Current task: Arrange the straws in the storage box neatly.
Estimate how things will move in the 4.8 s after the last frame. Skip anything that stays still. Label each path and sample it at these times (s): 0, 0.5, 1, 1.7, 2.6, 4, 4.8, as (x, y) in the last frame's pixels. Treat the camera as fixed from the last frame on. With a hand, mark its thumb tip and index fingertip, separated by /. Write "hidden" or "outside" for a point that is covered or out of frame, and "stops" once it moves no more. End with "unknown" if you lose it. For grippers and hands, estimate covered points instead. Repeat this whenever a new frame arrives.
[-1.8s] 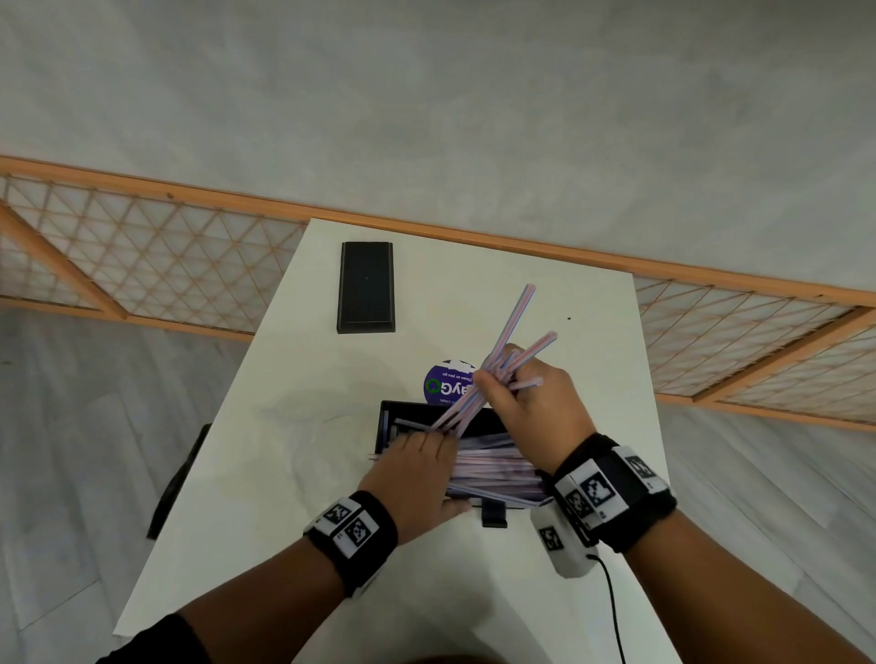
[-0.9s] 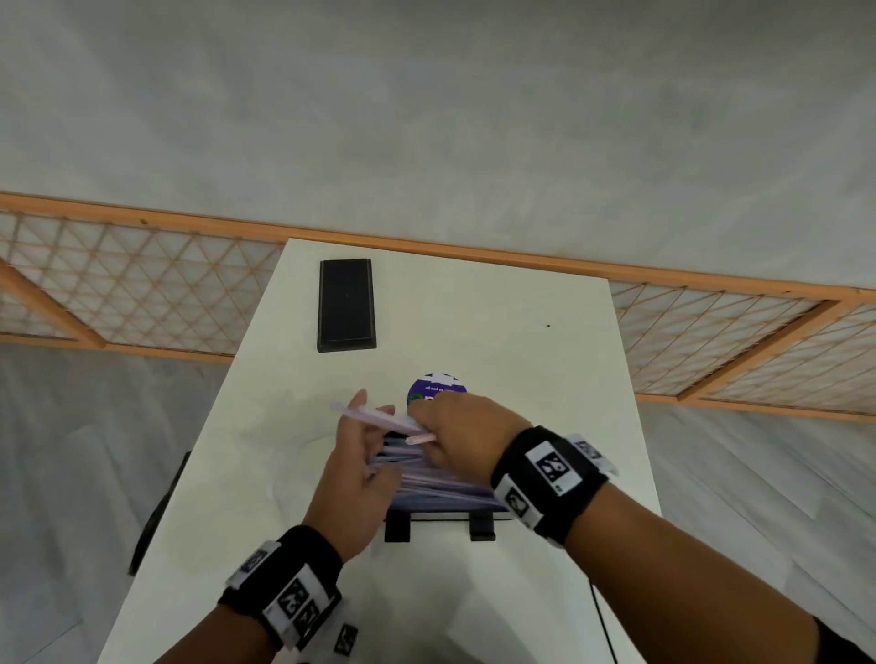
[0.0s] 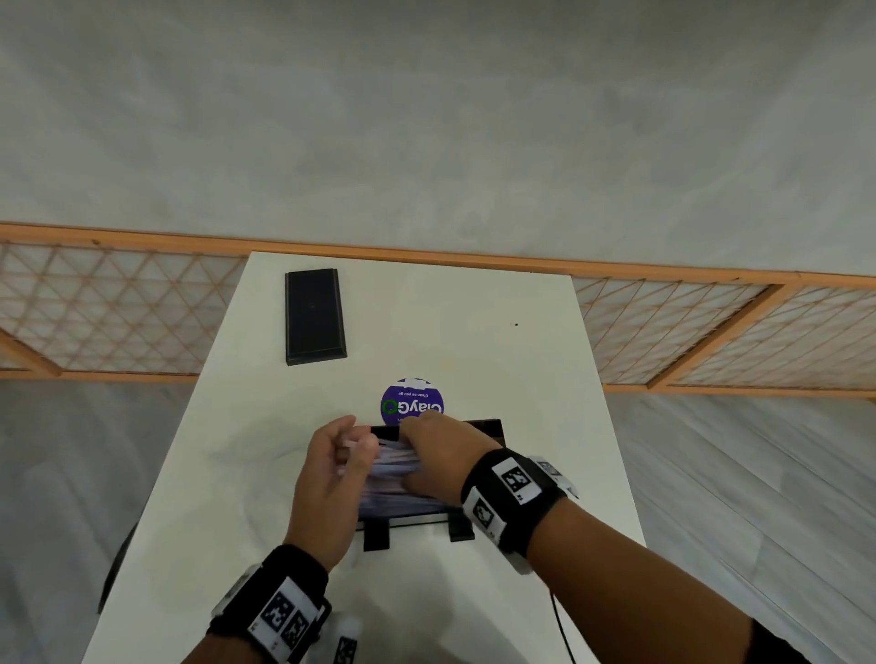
single pink striped straw: hidden (411, 431) (410, 430) (435, 399) hidden hidden hidden
left hand: (367, 443)/(362, 419) (369, 421)/(375, 406) (343, 431)/(347, 415) (369, 452)/(349, 419) (425, 506)/(394, 454) (431, 518)/(408, 442) (424, 523)/(381, 429)
right hand: (406, 476)/(408, 442) (429, 458)/(424, 446) (425, 420)/(427, 394) (502, 381)/(506, 385) (451, 481)/(445, 474) (411, 539)/(402, 489) (385, 515)/(404, 477)

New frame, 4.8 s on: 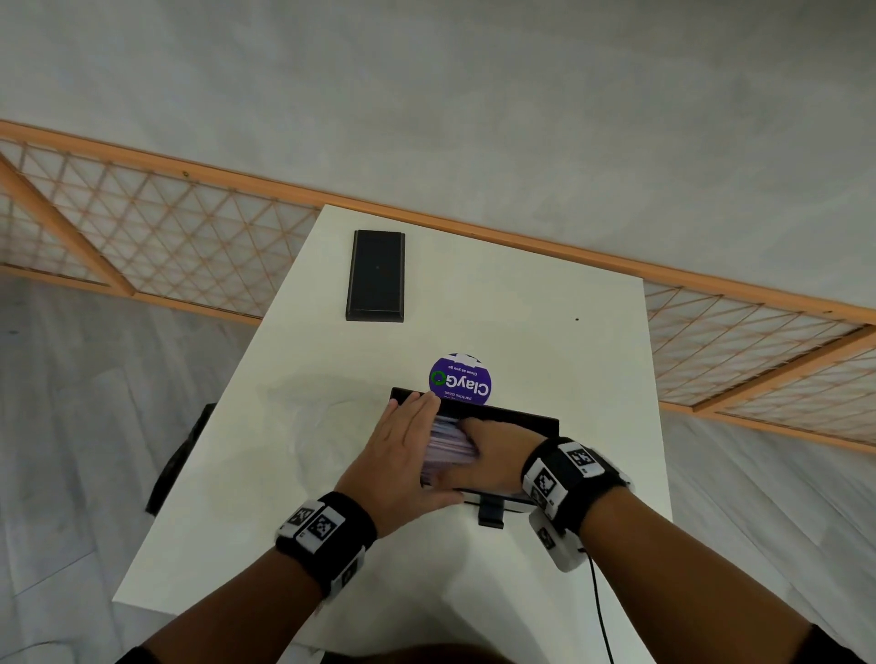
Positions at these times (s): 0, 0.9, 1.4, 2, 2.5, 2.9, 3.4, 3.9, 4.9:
single pale purple straw: hidden (383, 495) (370, 534) (462, 446) hidden hidden hidden hidden hidden
left hand: (466, 495)/(436, 396) (394, 494)/(381, 511) (334, 582)/(336, 594) (412, 470)/(396, 481) (422, 490)/(400, 517) (409, 492)/(387, 503) (407, 494)/(395, 495) (408, 490)/(402, 474) (414, 490)/(417, 497)
right hand: (432, 479)/(451, 448) (492, 492)/(494, 497) (486, 490)/(501, 497) (534, 491)/(542, 497) (514, 503)/(523, 510) (510, 500)/(524, 506) (515, 502)/(520, 507) (515, 495)/(521, 503) (523, 498)/(520, 499)

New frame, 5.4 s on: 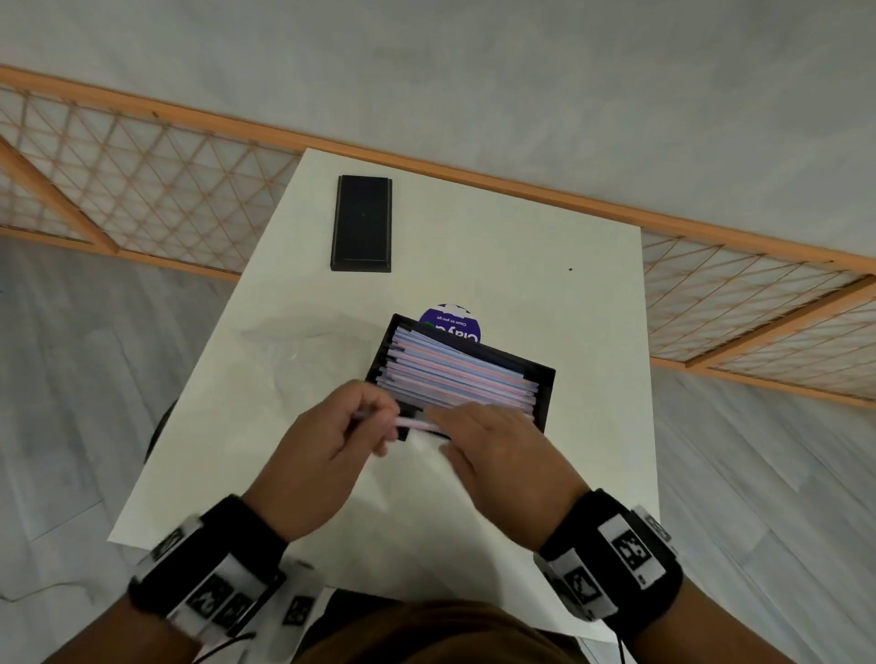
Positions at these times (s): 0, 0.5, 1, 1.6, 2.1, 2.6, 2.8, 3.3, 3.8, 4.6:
left hand: (385, 413)/(394, 418) (457, 414)/(445, 371) (457, 414)/(444, 369) (463, 424)/(444, 369) (467, 423)/(444, 365) (467, 419)/(440, 355) (468, 419)/(439, 355) (467, 418)/(428, 344) (457, 407)/(424, 356) (439, 435)/(425, 444)
right hand: (450, 451)/(430, 414) (458, 390)/(481, 410) (425, 404)/(457, 403) (454, 413)/(466, 389) (467, 415)/(472, 386) (460, 428)/(467, 403) (466, 429)/(467, 401) (477, 392)/(482, 366) (495, 390)/(487, 381) (456, 459)/(450, 451)

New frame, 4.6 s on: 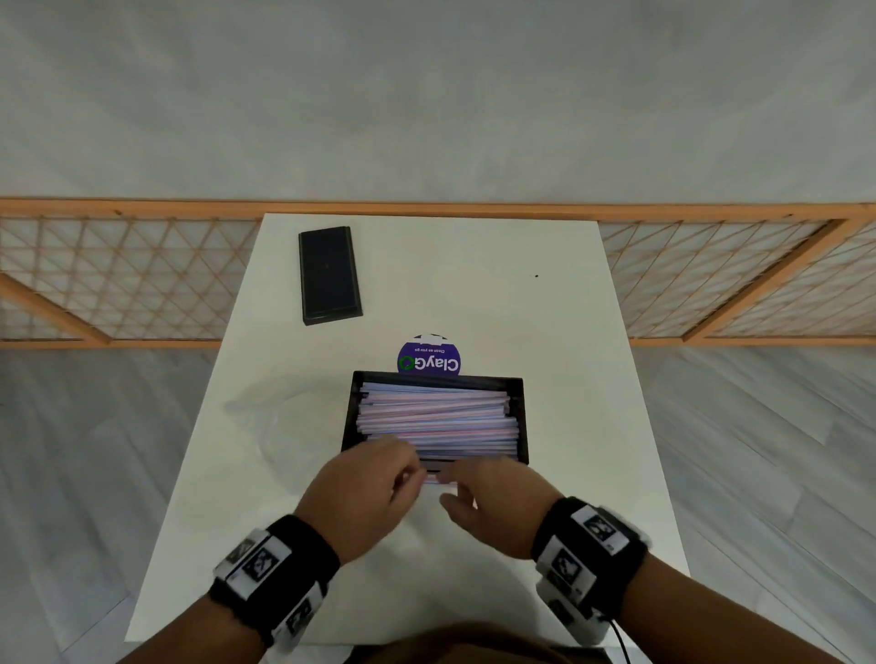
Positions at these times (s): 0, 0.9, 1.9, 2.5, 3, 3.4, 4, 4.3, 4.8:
black storage box: (435, 422) (435, 422) (435, 422) (435, 422) (438, 423) (426, 410) (446, 408) (457, 416) (459, 420)
bundle of pink and purple straws: (435, 420) (435, 420) (457, 421) (429, 424) (437, 425) (425, 413) (442, 410) (453, 418) (448, 422)
left hand: (422, 473)/(409, 485) (438, 484)/(437, 488) (453, 411)/(444, 397) (362, 400)/(371, 377) (350, 416)/(362, 384) (354, 451)/(362, 413) (360, 418)/(367, 399) (377, 422)/(381, 405) (384, 425)/(390, 406)
right hand: (444, 493)/(439, 485) (476, 482)/(483, 488) (515, 409)/(510, 403) (476, 407)/(488, 407) (519, 409)/(528, 418) (490, 377)/(490, 332) (530, 385)/(509, 353) (538, 393)/(527, 375) (488, 398)/(500, 406)

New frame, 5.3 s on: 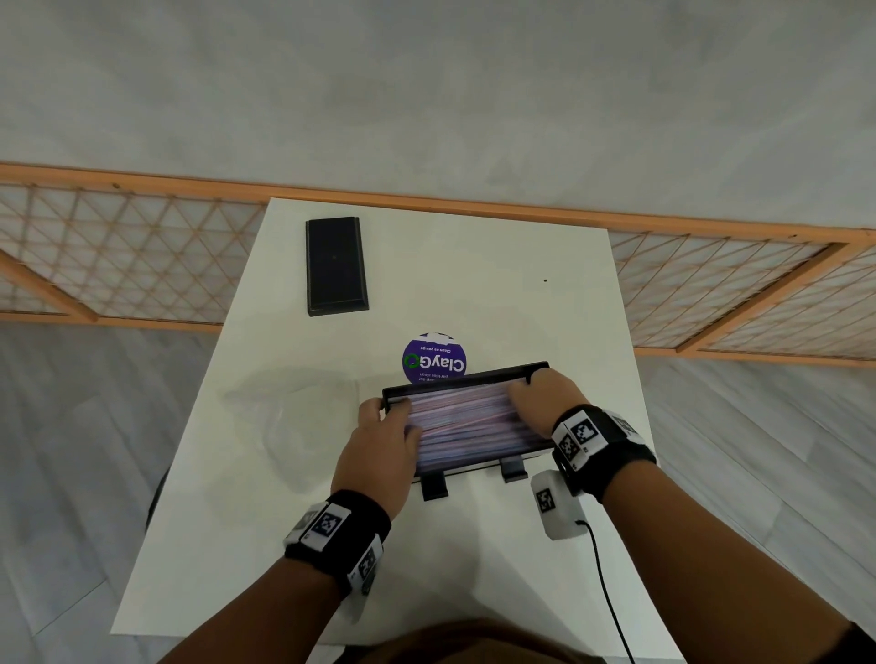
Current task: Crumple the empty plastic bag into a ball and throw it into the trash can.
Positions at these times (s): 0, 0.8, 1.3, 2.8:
black storage box: (468, 420) (493, 411) stops
bundle of pink and purple straws: (465, 426) (493, 411) stops
clear plastic bag: (297, 429) (297, 429) (297, 429) (503, 454)
left hand: (413, 422)/(407, 403) (421, 434)/(432, 403) (342, 418)/(344, 404) (575, 533)/(479, 355)
right hand: (520, 387)/(528, 404) (531, 433)/(539, 443) (470, 554)/(477, 549) (507, 435)/(479, 404)

